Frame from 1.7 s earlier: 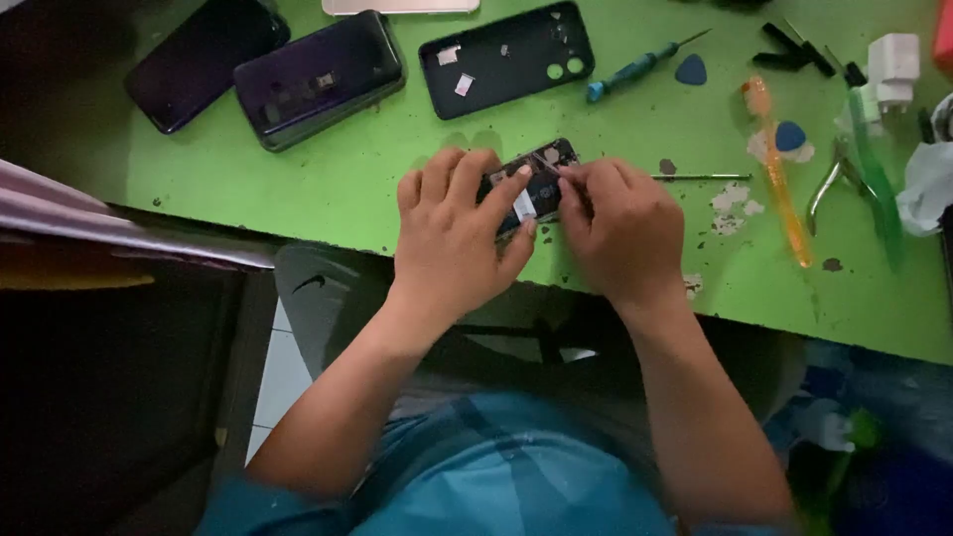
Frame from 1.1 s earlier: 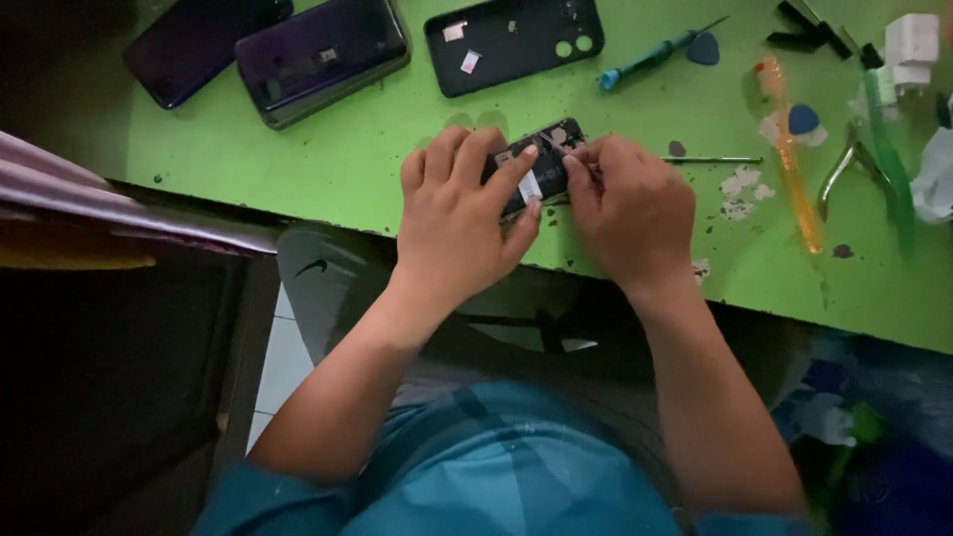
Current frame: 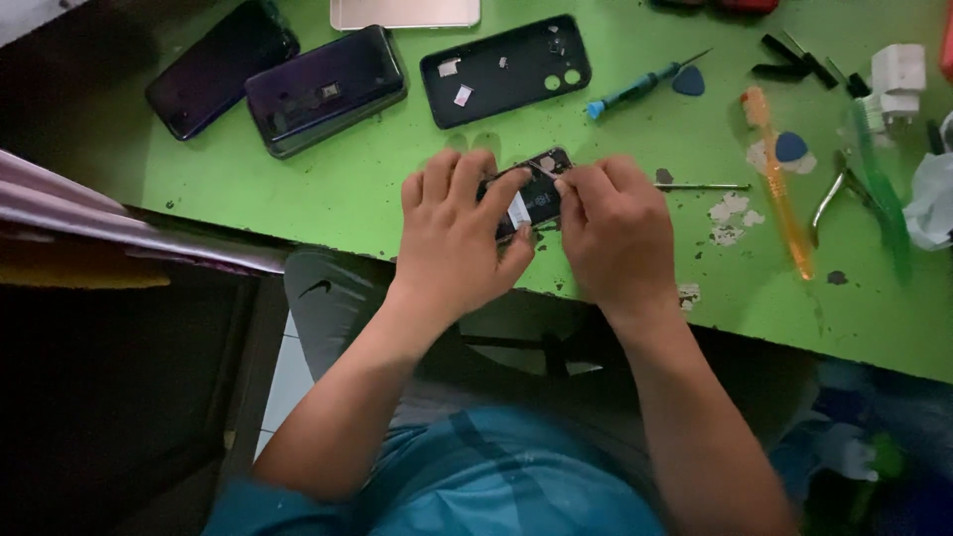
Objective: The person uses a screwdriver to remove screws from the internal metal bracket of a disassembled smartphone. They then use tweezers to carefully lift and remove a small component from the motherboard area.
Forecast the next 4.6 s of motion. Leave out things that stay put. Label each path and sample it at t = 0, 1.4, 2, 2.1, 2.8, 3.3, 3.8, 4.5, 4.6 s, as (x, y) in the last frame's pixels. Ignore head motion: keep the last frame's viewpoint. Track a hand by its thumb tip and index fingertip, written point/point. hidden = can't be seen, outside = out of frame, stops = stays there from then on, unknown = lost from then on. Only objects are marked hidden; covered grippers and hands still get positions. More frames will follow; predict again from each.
blue precision screwdriver: (643, 85) (643, 85) (643, 89) (638, 87) (722, 2) (719, 1) (715, 1) outside outside
pinkish metal tweezers: (567, 182) (611, 163) (664, 152) stops
left hand: (522, 229)/(522, 176) (453, 76)/(447, 82) (419, 97)/(398, 108) (419, 105)/(393, 105) (502, 96)/(507, 63) (499, 60)/(494, 60) (496, 55)/(496, 66) (507, 68)/(503, 68) (503, 68)/(502, 74)
right hand: (564, 182)/(568, 186) (611, 165)/(618, 169) (670, 87)/(647, 70) (656, 110)/(640, 70) (720, 16)/outside (720, 16)/outside (715, 17)/outside (719, 7)/outside (718, 10)/outside

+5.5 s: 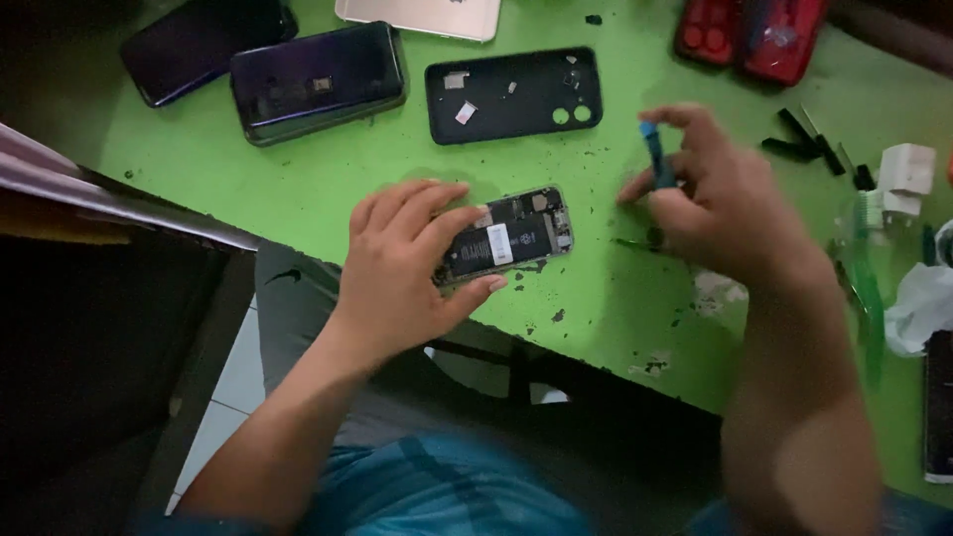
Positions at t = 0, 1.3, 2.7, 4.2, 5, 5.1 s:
opened smartphone with exposed battery: (499, 237) (513, 216) stops
blue precision screwdriver: (660, 164) (703, 132) (700, 104) (710, 174) stops
pinkish metal tweezers: (643, 194) (672, 205) stops
left hand: (503, 281)/(480, 214) (514, 253)/(518, 193) (487, 104)/(502, 89) (555, 199)/(544, 190) stops
right hand: (664, 195)/(644, 128) (708, 120)/(708, 86) (669, 115)/(735, 73) (648, 184)/(825, 159) (646, 181)/(826, 162) (657, 182)/(822, 169)

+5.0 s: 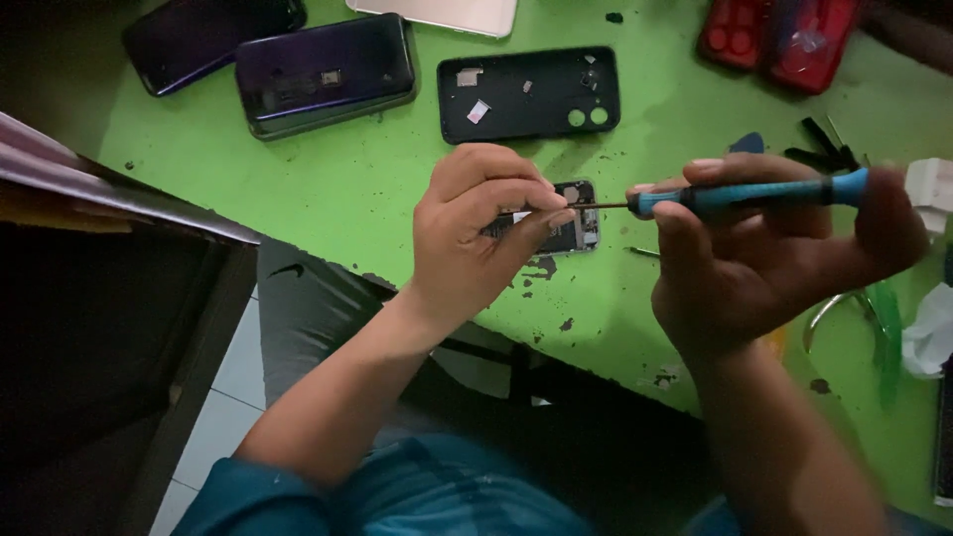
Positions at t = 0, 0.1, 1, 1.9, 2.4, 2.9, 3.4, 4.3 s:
opened smartphone with exposed battery: (526, 220) (526, 220) (526, 220) (523, 215) (524, 212) (524, 223) (550, 272) (551, 285)
blue precision screwdriver: (733, 197) (734, 196) (728, 192) (695, 126) (706, 166) (700, 180) (678, 179) (670, 180)
left hand: (569, 213)/(556, 199) (566, 211)/(555, 201) (565, 209)/(556, 195) (558, 247)/(578, 220) (563, 247)/(580, 220) (567, 250)/(545, 209) (560, 376)/(552, 278) (541, 366)/(557, 282)
right hand: (663, 197)/(865, 193) (675, 198)/(857, 199) (672, 200)/(852, 194) (661, 131)/(756, 92) (670, 165)/(762, 142) (656, 181)/(758, 156) (636, 194)/(725, 155) (625, 191)/(718, 157)

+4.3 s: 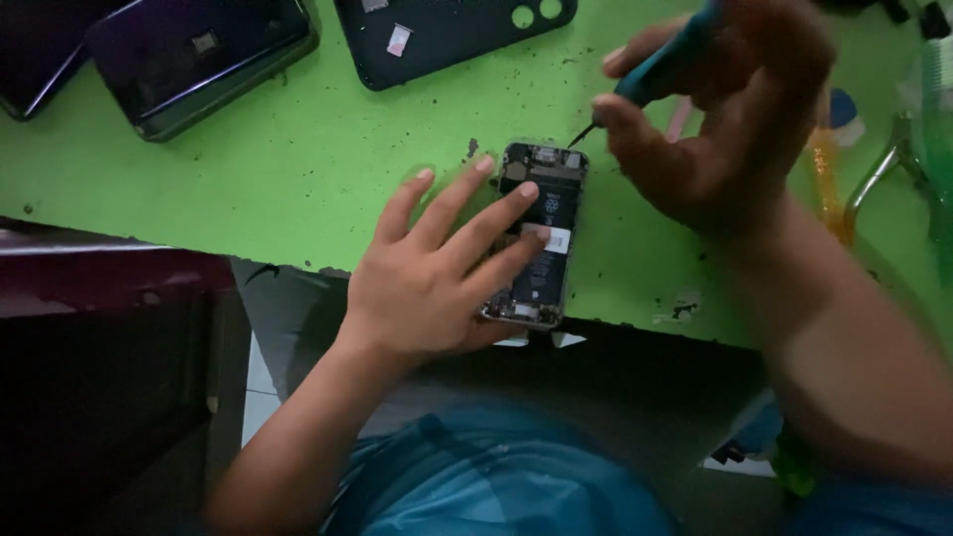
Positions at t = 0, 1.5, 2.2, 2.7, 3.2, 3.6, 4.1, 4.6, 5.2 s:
opened smartphone with exposed battery: (536, 235) (541, 218) (523, 214) (508, 214) stops
blue precision screwdriver: (654, 71) (682, 64) (687, 41) (632, 81) (609, 94) (601, 101) (600, 114) (600, 116) (592, 120)
left hand: (543, 328)/(542, 230) (540, 310)/(525, 286) (505, 303)/(507, 280) (504, 269)/(496, 204) (504, 267)/(517, 192) stops
right hand: (600, 100)/(716, 21) (616, 82)/outside (636, 72)/outside (583, 116)/(680, 29) (564, 130)/(653, 52) (562, 134)/(646, 61) (562, 145)/(634, 80) (566, 141)/(642, 78) (561, 148)/(636, 83)

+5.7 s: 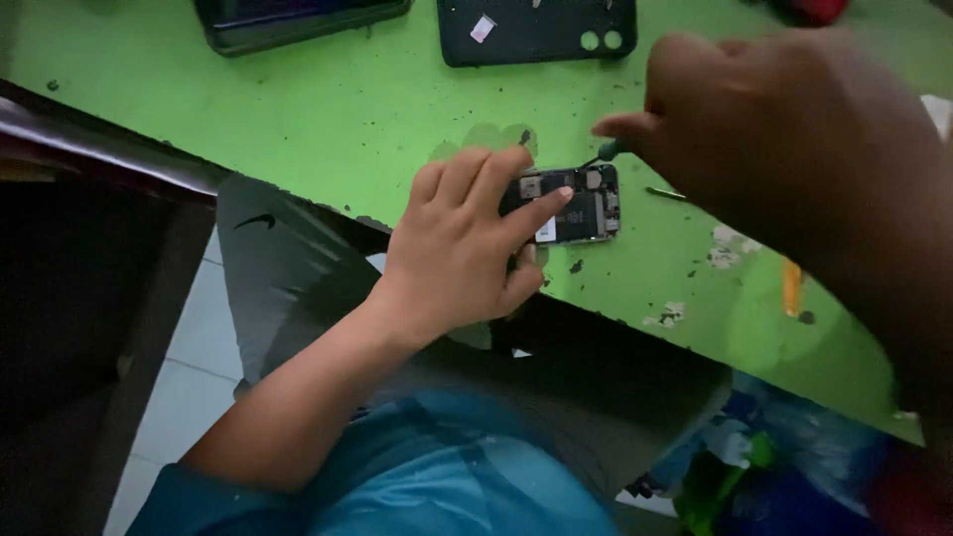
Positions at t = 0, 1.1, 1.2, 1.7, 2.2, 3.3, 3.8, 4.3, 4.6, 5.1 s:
blue precision screwdriver: (618, 144) (619, 139) (615, 138) (629, 141) (682, 60) (787, 5) (857, 37) (826, 102) (817, 105) (816, 116)
left hand: (527, 246)/(558, 196) (529, 260)/(548, 194) (528, 256)/(549, 194) (527, 260)/(553, 193) (540, 237)/(557, 188) (550, 50)/(538, 28) (597, 92)/(596, 99) (608, 111)/(625, 158) (607, 110)/(625, 153) (609, 119)/(616, 152)
right hand: (619, 128)/(693, 119) (609, 154)/(671, 152) (627, 153)/(653, 120) (626, 150)/(670, 124) (708, 80)/(701, 53) outside (750, 53)/outside (714, 92)/outside (712, 110)/outside (703, 112)/outside

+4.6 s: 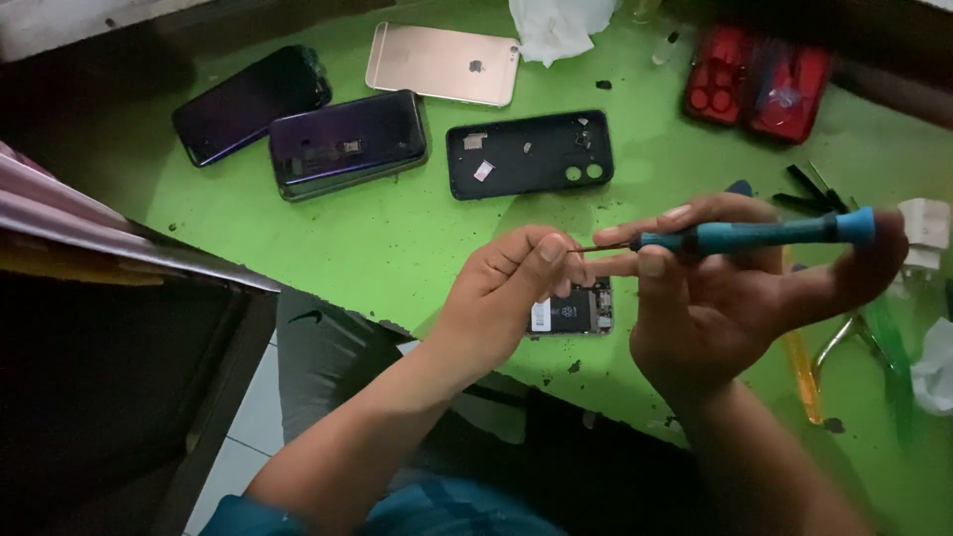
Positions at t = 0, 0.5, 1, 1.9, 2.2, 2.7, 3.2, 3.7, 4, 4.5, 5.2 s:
opened smartphone with exposed battery: (542, 305) (542, 305) (542, 305) (542, 305) (542, 305) (542, 305) (542, 305) (536, 287) (529, 321) (499, 309) (513, 322)
blue precision screwdriver: (733, 237) (720, 251) (722, 231) (704, 235) (704, 232) (711, 219) (774, 186) (866, 181) (840, 204) (659, 251) (667, 274)
left hand: (557, 243)/(582, 273) (561, 248)/(577, 271) (547, 234)/(572, 268) (548, 234)/(571, 264) (541, 228)/(571, 266) (462, 268)/(457, 222) (555, 354)/(537, 256) (557, 306)/(557, 266) (550, 303)/(554, 267) (499, 299)/(497, 222) (521, 310)/(533, 230)
right hand: (659, 235)/(872, 243) (647, 239)/(837, 270) (652, 228)/(854, 235) (635, 234)/(819, 239) (646, 224)/(830, 237) (655, 209)/(838, 233) (735, 177)/(898, 213) (800, 159)/outside (775, 187)/outside (617, 237)/(748, 272) (612, 257)/(754, 293)

